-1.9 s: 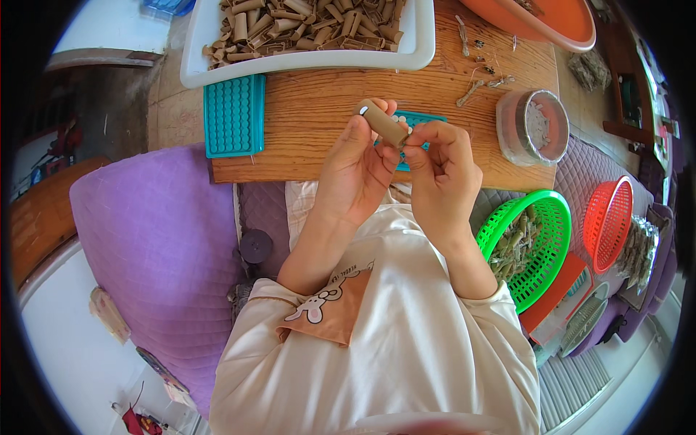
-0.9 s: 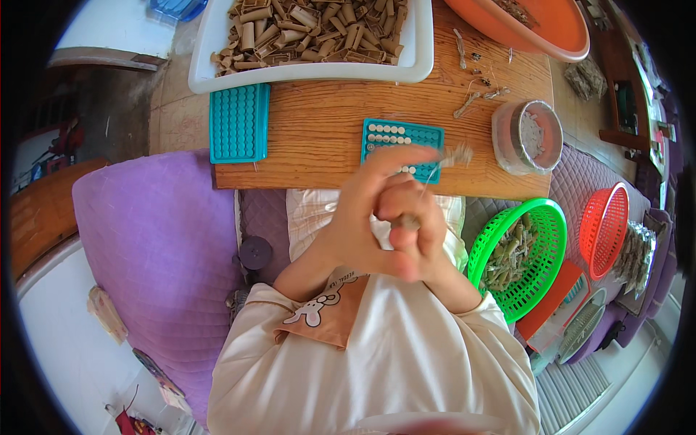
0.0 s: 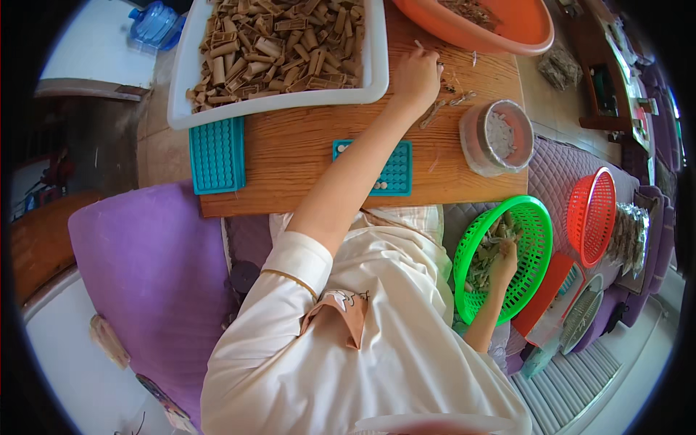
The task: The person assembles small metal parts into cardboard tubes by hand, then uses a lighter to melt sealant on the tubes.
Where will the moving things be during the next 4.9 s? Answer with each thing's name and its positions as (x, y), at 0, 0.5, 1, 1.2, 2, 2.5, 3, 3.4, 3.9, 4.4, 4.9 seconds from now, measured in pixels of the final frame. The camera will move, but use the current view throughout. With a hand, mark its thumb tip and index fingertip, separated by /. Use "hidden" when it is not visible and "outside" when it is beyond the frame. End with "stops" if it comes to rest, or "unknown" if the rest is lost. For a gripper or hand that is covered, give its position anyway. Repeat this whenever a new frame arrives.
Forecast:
small circuit with bundled silver wire: (460, 99) (466, 77) (378, 168) (351, 168) (399, 177) (422, 154) (417, 119) (394, 128) (393, 143) (418, 132) (436, 142)
brown half-tube casing: hidden hidden hidden hidden hidden (293, 14) (336, 58) (387, 123) (387, 133) (414, 122) (426, 128)
left hand: (441, 68)/(438, 65) (476, 86)/(470, 74) (382, 172)/(375, 159) (358, 181)/(340, 155) (302, 18)/(300, 12) (292, 20)/(288, 10) (350, 90)/(366, 87) (393, 131)/(398, 113) (393, 141)/(393, 113) (425, 138)/(427, 107) (427, 137)/(434, 105)
right hand: (506, 251)/(511, 239) (542, 236)/(559, 231) (384, 166)/(378, 139) (358, 172)/(349, 151) (406, 183)/(409, 174) (426, 160)/(428, 157) (422, 129)/(424, 123) (406, 140)/(411, 133) (400, 156)/(409, 150) (426, 148)/(433, 143) (443, 152)/(449, 147)

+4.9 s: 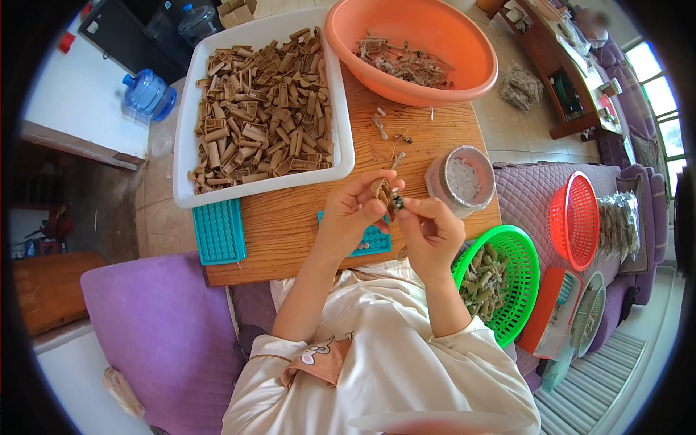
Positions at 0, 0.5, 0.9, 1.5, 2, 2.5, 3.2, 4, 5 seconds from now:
small circuit with bundled silver wire: (396, 203) (387, 202) (378, 198) (367, 212) (368, 214) (342, 208) (343, 220) (328, 244) hidden
brown half-tube casing: (384, 195) (380, 196) (374, 194) (367, 208) (367, 214) (347, 213) (343, 219) (330, 251) (336, 254)
silver button battery: hidden hidden hidden hidden hidden hidden hidden (357, 242) (339, 250)
left hand: (384, 202)/(390, 172) (388, 214)/(391, 181) (378, 202)/(383, 181) (368, 215)/(373, 180) (359, 212)/(378, 202) (338, 211)/(349, 193) (348, 225)/(344, 205) (330, 250)/(330, 231) (336, 253)/(340, 237)
right hand: (402, 211)/(405, 206) (396, 211)/(398, 202) (388, 217)/(388, 206) (378, 230)/(376, 219) (379, 231)/(390, 219) (375, 226)/(383, 203) (352, 225)/(351, 200) (360, 244)/(360, 234) (348, 250)/(347, 244)

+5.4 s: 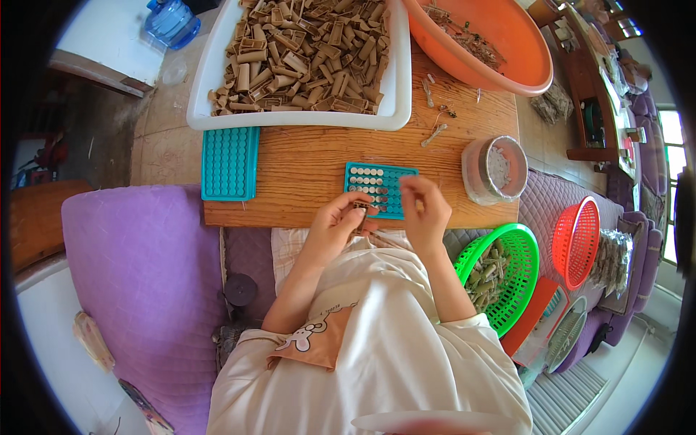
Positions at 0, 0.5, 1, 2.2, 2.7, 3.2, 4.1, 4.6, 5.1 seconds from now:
brown half-tube casing: (360, 213) (356, 212) (373, 212) (359, 210) (366, 188) (378, 189) (351, 185) (386, 199) (401, 208)
brown half-tube cover: hidden hidden hidden (346, 14) (400, 184) (389, 190) (358, 186) (392, 198) (407, 208)
silver button battery: hidden (394, 187) (376, 210) hidden hidden hidden hidden hidden hidden
left hand: (359, 208)/(369, 199) (356, 205)/(365, 192) (375, 218)/(381, 201) (365, 211)/(370, 196) (357, 190)/(357, 160) (383, 201)/(380, 172) (345, 184)/(364, 171) (382, 198)/(393, 180) (389, 191)/(413, 191)
right hand: (403, 192)/(407, 181) (397, 190)/(398, 177) (383, 212)/(384, 206) (358, 19)/(352, 4) (398, 202)/(401, 177) (386, 209)/(392, 188) (497, 169)/(500, 157) (500, 158)/(501, 155) (446, 195)/(442, 188)

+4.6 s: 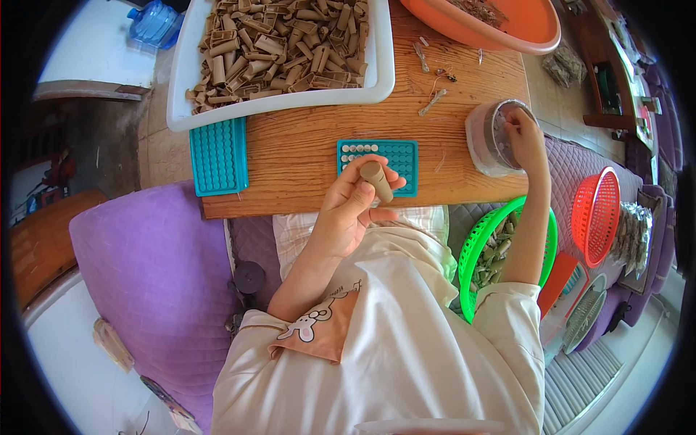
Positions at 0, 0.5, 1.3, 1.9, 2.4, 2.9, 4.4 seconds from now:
brown half-tube casing: (373, 181) (393, 188) (397, 192) (471, 207) hidden hidden hidden
brown half-tube cover: (380, 178) (399, 188) (403, 193) (473, 203) hidden hidden hidden
small circuit with bundled silver wire: (432, 101) (432, 101) (432, 101) (432, 101) hidden hidden (356, 161)
brown half-tube casing: hidden hidden hidden hidden hidden (292, 7) (372, 151)
left hand: (367, 180)/(380, 159) (376, 171)/(405, 169) (386, 177)/(409, 179) (454, 175)/(461, 181) (455, 92)/(452, 85) (466, 113)/(462, 98) (361, 164)/(320, 126)
right hand: (508, 124)/(509, 121) (440, 172)/(433, 164) (416, 177)/(415, 172) (490, 206)/(495, 188) (508, 182)/(513, 162) (297, 11)/(294, 4) (381, 158)/(367, 152)

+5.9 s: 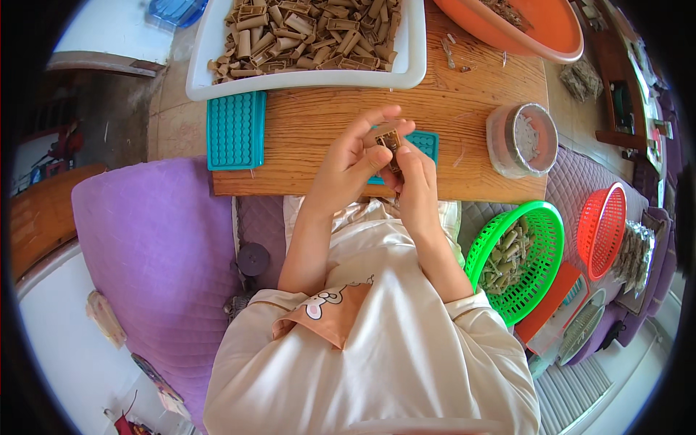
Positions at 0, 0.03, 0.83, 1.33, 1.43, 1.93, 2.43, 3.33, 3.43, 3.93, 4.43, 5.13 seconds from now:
small circuit with bundled silver wire: (389, 144) (390, 145) (348, 128) (369, 136) (377, 142) (343, 144) (366, 169) (372, 186) hidden hidden hidden hidden
brown half-tube casing: (390, 149) (391, 150) (353, 132) (372, 140) (374, 141) (346, 150) (366, 177) (371, 194) (376, 196) (375, 195) (374, 200) (388, 202)
silver button battery: hidden hidden hidden hidden hidden hidden hidden (394, 184) (382, 192) hidden hidden hidden
left hand: (389, 148)/(403, 123) (389, 149)/(401, 122) (334, 128)/(351, 111) (363, 137)/(375, 117) (375, 147)/(381, 123) (343, 145)/(344, 123) (366, 175)/(368, 153) (373, 191)/(379, 177) (375, 195)/(381, 178) (376, 199)/(384, 187) (374, 193)/(383, 184) (392, 207)/(397, 192)
right hand: (402, 147)/(382, 163) (402, 146)/(382, 163) (384, 153)/(391, 122) (393, 153)/(398, 117) (390, 151)/(395, 121) (409, 150)/(412, 134) (398, 170)/(401, 159) (398, 185)/(406, 173) (390, 192)/(398, 185) (392, 199)/(392, 192) (411, 173)/(416, 167) (397, 201)/(400, 197)

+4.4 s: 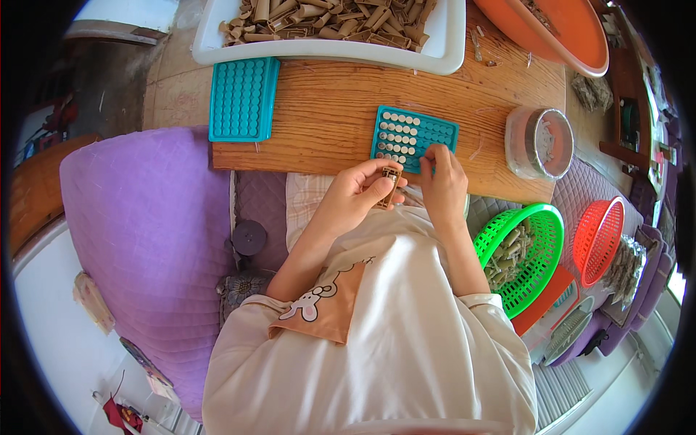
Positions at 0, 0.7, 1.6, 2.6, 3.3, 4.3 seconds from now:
brown half-tube casing: (388, 186) (402, 189) (409, 191) (408, 160) (405, 155) hidden
brown half-tube cover: hidden hidden hidden (442, 150) (413, 160) (409, 139)
left hand: (390, 179)/(398, 170) (406, 195)/(412, 180) (414, 199)/(421, 192) (399, 162)/(406, 133) (421, 174)/(415, 135) (394, 129)/(418, 115)
right hand: (425, 161)/(431, 156) (413, 189)/(418, 186) outside (439, 169)/(452, 144) (409, 175)/(420, 162) (538, 132)/(542, 124)

